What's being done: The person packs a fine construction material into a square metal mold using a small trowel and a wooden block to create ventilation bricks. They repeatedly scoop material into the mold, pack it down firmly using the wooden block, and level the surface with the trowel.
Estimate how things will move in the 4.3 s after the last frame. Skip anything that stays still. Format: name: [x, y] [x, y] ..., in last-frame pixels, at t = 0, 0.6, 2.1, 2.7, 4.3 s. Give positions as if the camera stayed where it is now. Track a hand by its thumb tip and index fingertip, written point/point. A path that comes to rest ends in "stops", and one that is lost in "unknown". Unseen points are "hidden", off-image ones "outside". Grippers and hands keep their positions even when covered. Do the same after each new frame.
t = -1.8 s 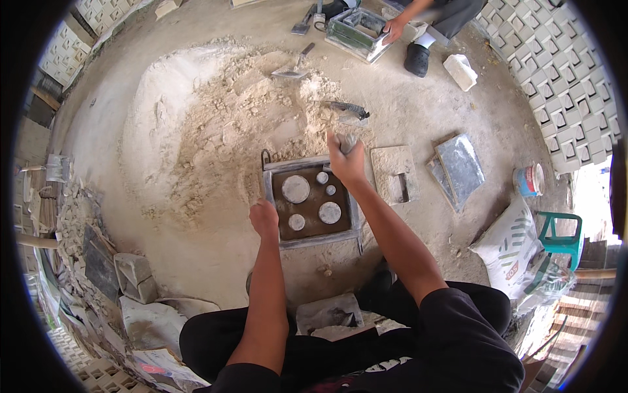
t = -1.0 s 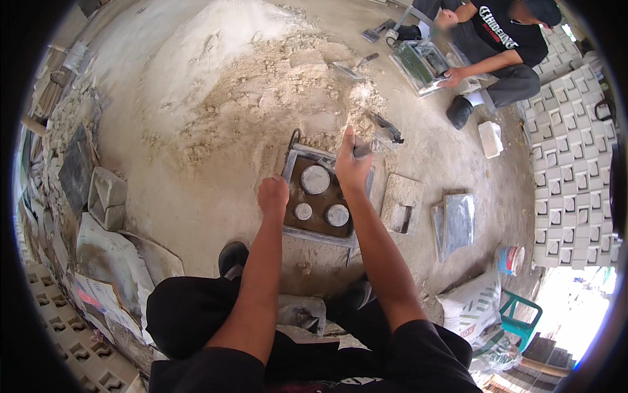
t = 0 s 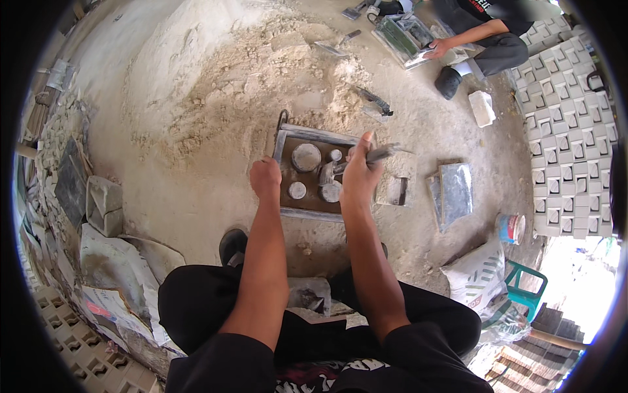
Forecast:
metal hand tamper with rod handle: [355, 163] [345, 180] [314, 146] [307, 146] [315, 181]
left hand: [266, 156]/[266, 167] [269, 166]/[267, 175] [260, 174]/[265, 185] stops
right hand: [365, 137]/[352, 158] [346, 151]/[336, 174] [320, 114]/[313, 143] [302, 116]/[301, 140] [309, 152]/[307, 176]

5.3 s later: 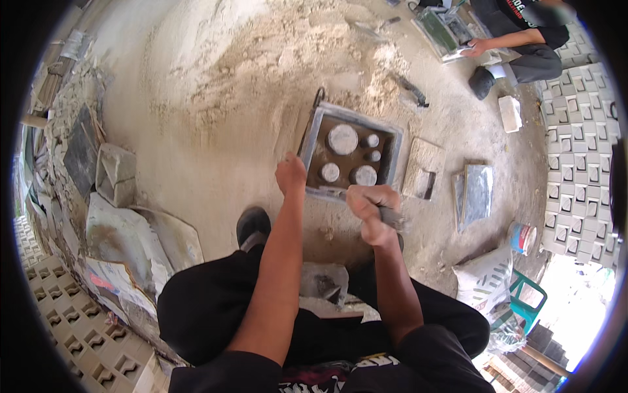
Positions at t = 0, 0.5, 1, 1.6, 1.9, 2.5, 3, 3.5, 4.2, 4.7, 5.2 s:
metal hand tamper with rod handle: [365, 203] [348, 191] [356, 211] [368, 203] [367, 207] [374, 196] [385, 183] [382, 164] [401, 141] [403, 129] [406, 125]
left hand: [291, 151]/[293, 164] [291, 153]/[293, 165] [293, 152]/[295, 163] [300, 144]/[302, 164] [300, 144]/[303, 163] [301, 145]/[303, 162] [308, 146]/[304, 161] [312, 146]/[303, 152] stops
right hand: [355, 196]/[362, 211] [326, 180]/[341, 197] [342, 204]/[353, 214] [368, 195]/[374, 215] [372, 193]/[371, 214] [386, 176]/[373, 195] [392, 171]/[388, 179] [387, 144]/[386, 153] [411, 116]/[398, 142] [409, 101]/[397, 128] [407, 99]/[399, 123]

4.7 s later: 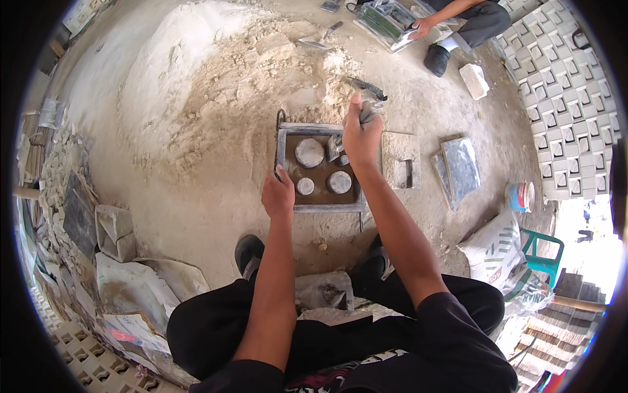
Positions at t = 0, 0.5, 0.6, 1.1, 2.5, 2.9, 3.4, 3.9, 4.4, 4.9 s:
metal hand tamper with rod handle: [355, 128] [357, 124] [351, 129] [357, 141] [345, 160] [324, 158] [318, 157] [307, 142] [312, 132] [317, 139]
left hand: [279, 168]/[276, 177] [280, 168]/[277, 178] [278, 169]/[275, 179] [279, 169]/[276, 179] [279, 166]/[277, 179] [264, 170]/[271, 174] [270, 155]/[274, 163] [270, 147]/[270, 148] [273, 148]/[270, 144] [291, 149]/[287, 141]
right hand: [353, 101]/[349, 129] [351, 100]/[350, 124] [354, 101]/[352, 127] [358, 115]/[356, 139] [351, 131]/[345, 156] [310, 131]/[309, 154] [307, 131]/[311, 154] [305, 128]/[306, 141] [308, 115]/[307, 128] [314, 119]/[312, 135]

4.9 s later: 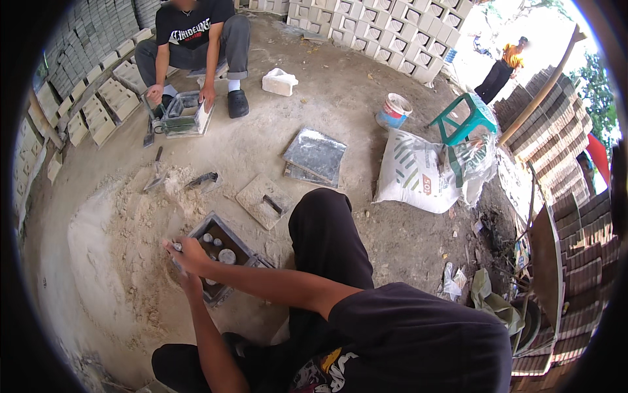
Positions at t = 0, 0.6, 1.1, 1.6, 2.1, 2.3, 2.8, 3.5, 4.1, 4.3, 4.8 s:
metal hand tamper with rod handle: [181, 252] [181, 244] [204, 245] [202, 254] [203, 259] [199, 256] [203, 258] [207, 261] [213, 262] [213, 261] [205, 286]
left hand: [190, 264]/[187, 260] [186, 271]/[187, 271] [195, 270]/[192, 269] [196, 271]/[191, 270] [200, 272]/[194, 270] [202, 273]/[196, 271] [204, 273]/[197, 272] [193, 277]/[193, 275] [191, 276]/[195, 276] [190, 278]/[195, 277] [184, 283]/[194, 282]
right hand: [167, 244]/[179, 251] [169, 233]/[178, 237] [181, 231]/[190, 241] [176, 250]/[190, 257] [181, 250]/[194, 258] [179, 249]/[193, 258] [184, 251]/[195, 260] [184, 251]/[195, 261] [193, 262]/[202, 265] [191, 257]/[203, 264] [188, 287]/[207, 291]

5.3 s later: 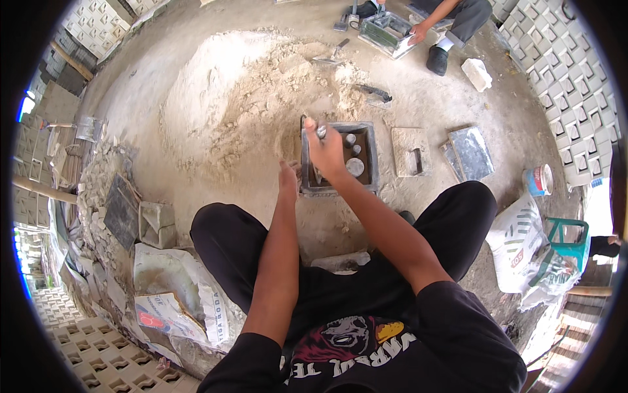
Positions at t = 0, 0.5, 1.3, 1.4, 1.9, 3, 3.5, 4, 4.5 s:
metal hand tamper with rod handle: [320, 148] [315, 131] [323, 139] [340, 135] [361, 133] [356, 121] [367, 105] [370, 108] [372, 115]
left hand: [280, 160]/[298, 162] [277, 151]/[294, 152] [286, 153]/[294, 157] [295, 148]/[301, 153] [313, 150]/[303, 148] [316, 153]/[302, 150] [316, 151]/[303, 146] [336, 137]/[332, 129] [340, 139]/[346, 139]
right hand: [308, 124]/[315, 138] [299, 105]/[308, 122] [310, 131]/[317, 129] [322, 123]/[325, 120] [349, 116]/[349, 121] [343, 101]/[345, 104] [371, 64]/[377, 87] [368, 79]/[381, 101] [366, 95]/[375, 113]

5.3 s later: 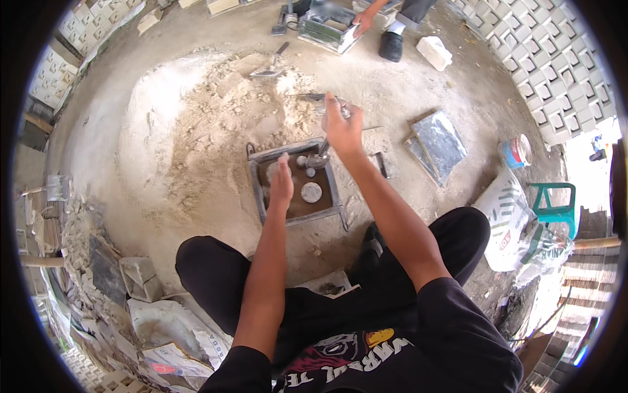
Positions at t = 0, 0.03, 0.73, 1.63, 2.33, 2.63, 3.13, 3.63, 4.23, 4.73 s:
metal hand tamper with rod handle: [332, 133] [330, 137] [329, 153] [341, 188] [330, 174] [334, 170] [324, 160] [302, 107] [308, 96] [341, 144]
left hand: [278, 162]/[285, 159] [275, 162]/[282, 159] [258, 179]/[251, 183] [258, 185]/[258, 190] [258, 191]/[260, 198] [256, 188]/[258, 196] [297, 175]/[286, 157] [296, 141]/[288, 143] [320, 109]/[320, 113] [328, 134]/[329, 141]
right hand: [326, 101]/[322, 117] [326, 103]/[322, 120] [323, 125]/[326, 144] [339, 157]/[336, 169] [320, 146]/[320, 160] [324, 140]/[325, 157] [304, 105]/[311, 127] [299, 40]/[295, 67] [333, 128]/[333, 129] [351, 155]/[351, 168]

